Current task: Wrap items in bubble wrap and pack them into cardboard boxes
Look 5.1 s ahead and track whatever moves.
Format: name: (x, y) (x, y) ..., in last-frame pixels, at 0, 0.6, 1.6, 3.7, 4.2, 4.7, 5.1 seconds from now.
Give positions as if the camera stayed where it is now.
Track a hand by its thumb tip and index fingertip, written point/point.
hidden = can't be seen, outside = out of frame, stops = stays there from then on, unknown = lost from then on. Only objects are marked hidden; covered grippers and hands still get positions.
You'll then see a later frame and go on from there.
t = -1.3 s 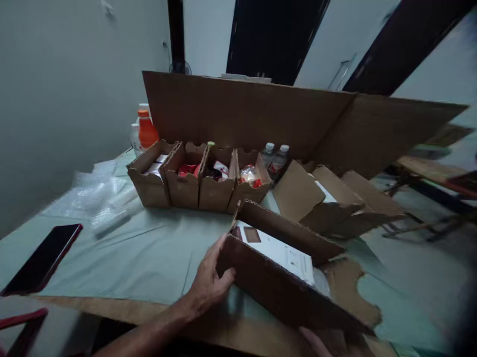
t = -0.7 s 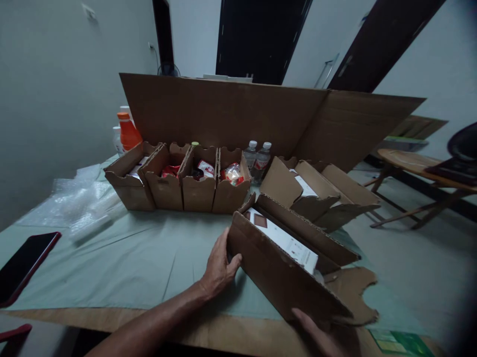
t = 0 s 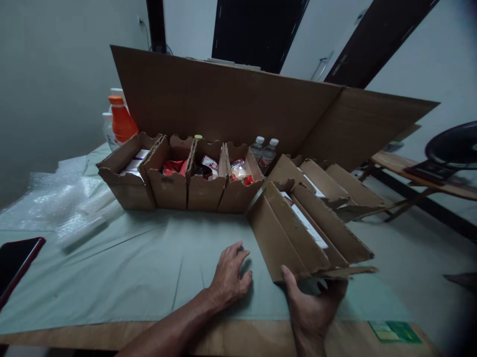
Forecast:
cardboard box with white carton: (306, 233) (275, 179) stops
cardboard box with snack packet: (241, 178) (241, 178) (241, 178) hidden (240, 217) stops
bubble wrap strip: (97, 201) (97, 201) (97, 201) (97, 201) (92, 199) (95, 246) (180, 325)
left hand: (246, 274)/(249, 253) (245, 275)/(251, 258) (245, 275)/(252, 260) (166, 247)/(166, 225) (92, 203)/(93, 193) (75, 257)/(94, 250) (150, 318)/(162, 309)
right hand: (281, 265)/(327, 260) (260, 234)/(283, 226) (269, 225)/(270, 216) unknown

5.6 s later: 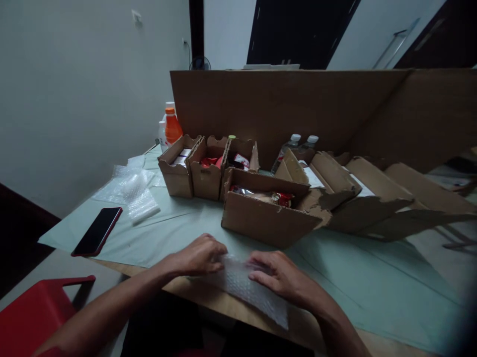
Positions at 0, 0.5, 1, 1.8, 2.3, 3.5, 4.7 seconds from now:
bubble wrap strip: (242, 283) (249, 265) (249, 267) (260, 294) (246, 271) (245, 274) (190, 248)
left hand: (219, 268)/(226, 267) (211, 247)/(219, 230) (218, 282)/(226, 254) (209, 261)/(214, 260) (222, 270)/(230, 247) (202, 237)/(208, 239) (175, 281)/(181, 259)
right hand: (252, 274)/(249, 274) (280, 257)/(277, 246) (289, 301)/(284, 274) (305, 280)/(297, 281) (266, 273)/(257, 256) (289, 306)/(279, 289) (201, 273)/(197, 257)

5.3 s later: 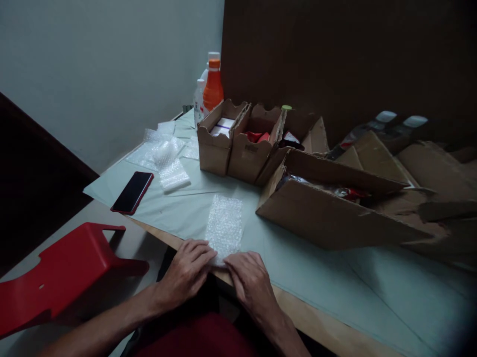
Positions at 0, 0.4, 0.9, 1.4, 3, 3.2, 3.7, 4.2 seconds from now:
bubble wrap strip: (224, 230) (224, 228) (226, 225) (226, 231) (259, 259) (277, 275) outside (360, 228)
left hand: (206, 266)/(219, 256) (212, 255)/(218, 244) (212, 243)/(218, 231) (210, 238)/(216, 225) (250, 268)/(256, 263) (267, 279)/(268, 283) (305, 205)/(325, 202) (304, 210)/(318, 214)
right hand: (233, 263)/(222, 265) (234, 259)/(228, 243) (231, 257)/(224, 248) (235, 252)/(233, 238) (260, 276)/(260, 242) (285, 283)/(278, 275) outside (376, 229)/(380, 241)

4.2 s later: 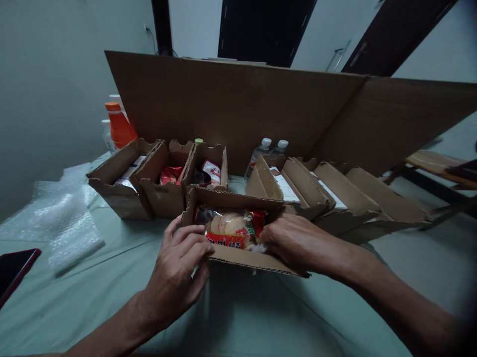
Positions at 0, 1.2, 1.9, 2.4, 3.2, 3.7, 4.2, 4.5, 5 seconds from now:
cardboard box with snack packet: (240, 233) (199, 259) (168, 241) (262, 281) (276, 256) (261, 230) (242, 216) (242, 198) (238, 186)
bubble wrap strip: (259, 247) (241, 272) hidden hidden hidden hidden hidden hidden hidden
right hand: (269, 244)/(274, 256) (254, 293)/(248, 269) (241, 268)/(244, 252) (298, 323)/(301, 302) (295, 295)/(288, 286) (267, 272)/(267, 273) (228, 262)/(224, 254) (231, 240)/(229, 233) (233, 237)/(232, 228)

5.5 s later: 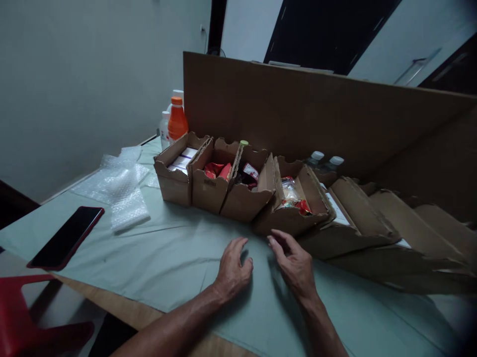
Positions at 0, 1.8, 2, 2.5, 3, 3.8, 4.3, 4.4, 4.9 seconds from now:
cardboard box with dark red pouch: (250, 184) (285, 272) (278, 252) (277, 244) stops
bubble wrap strip: (129, 211) (129, 211) (129, 211) (129, 211) (132, 217) (182, 294) (184, 281) (184, 279) (188, 291)
left hand: (248, 260)/(250, 240) (220, 285)/(220, 251) (223, 265)/(222, 236) (172, 253)/(178, 237) (151, 241)/(159, 229) (184, 317)/(199, 299) (170, 288)/(176, 278) (170, 288)/(176, 278) (179, 296)/(186, 282)
right hand: (270, 237)/(268, 229) (311, 314)/(308, 301) (304, 283)/(303, 270) unknown

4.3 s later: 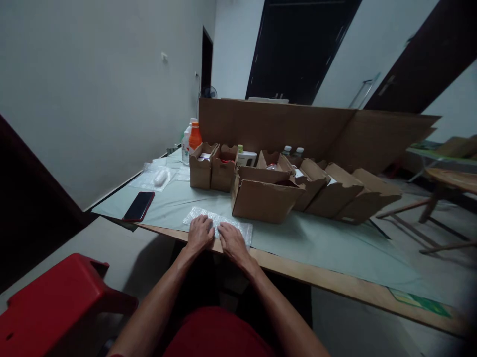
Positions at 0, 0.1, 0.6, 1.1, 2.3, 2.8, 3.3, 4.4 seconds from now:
bubble wrap strip: (218, 226) (218, 225) (224, 229) (224, 228) (225, 223) (223, 212) (225, 210) (222, 208)
left hand: (211, 228)/(214, 224) (211, 228)/(213, 224) (218, 229)/(221, 223) (196, 220)/(197, 213) (220, 198)/(225, 192) (220, 221)/(225, 209) (221, 222)/(223, 213) (213, 235)/(218, 222)
right hand: (223, 235)/(217, 228) (234, 238)/(228, 231) (251, 235)/(244, 229) (251, 237)/(244, 231) unknown

